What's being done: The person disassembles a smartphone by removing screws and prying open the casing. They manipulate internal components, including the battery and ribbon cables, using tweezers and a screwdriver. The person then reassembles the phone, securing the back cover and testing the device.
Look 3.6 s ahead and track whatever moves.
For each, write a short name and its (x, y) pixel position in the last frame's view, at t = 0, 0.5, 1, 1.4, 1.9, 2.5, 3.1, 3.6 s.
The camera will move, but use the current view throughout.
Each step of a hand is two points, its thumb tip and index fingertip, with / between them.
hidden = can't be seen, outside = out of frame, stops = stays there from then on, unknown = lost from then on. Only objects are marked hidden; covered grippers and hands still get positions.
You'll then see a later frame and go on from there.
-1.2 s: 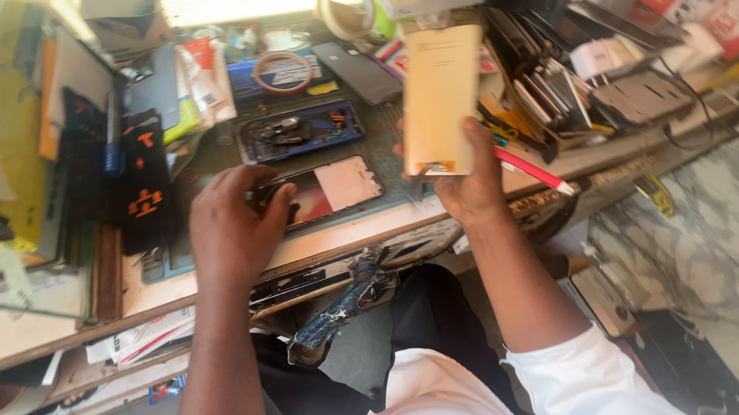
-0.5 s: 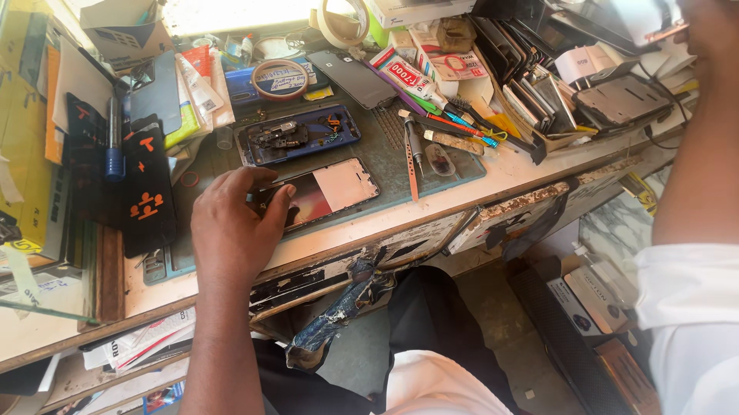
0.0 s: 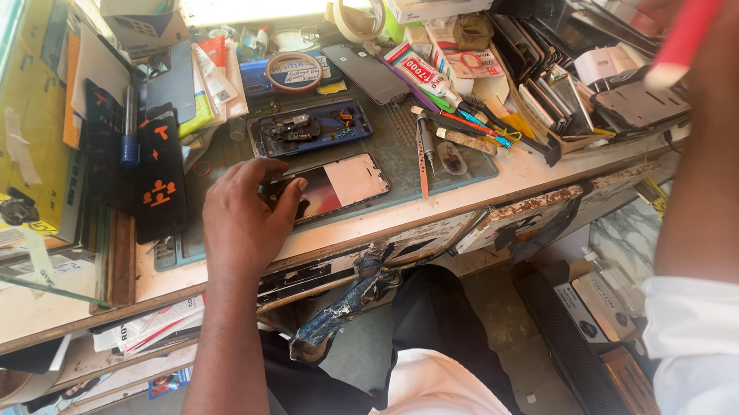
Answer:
red tool with white end: (515, 136) (506, 126) (513, 190) (421, 194) (430, 187) (415, 161) (431, 158) (412, 160)
black and pink phone frame: (327, 189) (327, 189) (327, 189) (327, 189) (327, 189) (328, 179) (326, 174) (327, 183)
left hand: (300, 182)/(282, 170) (285, 171)/(278, 167) (253, 160)/(254, 158) (270, 164)/(264, 161) (291, 168)/(275, 160) (323, 218)/(276, 151) (326, 211)/(284, 156) (330, 228)/(287, 168)

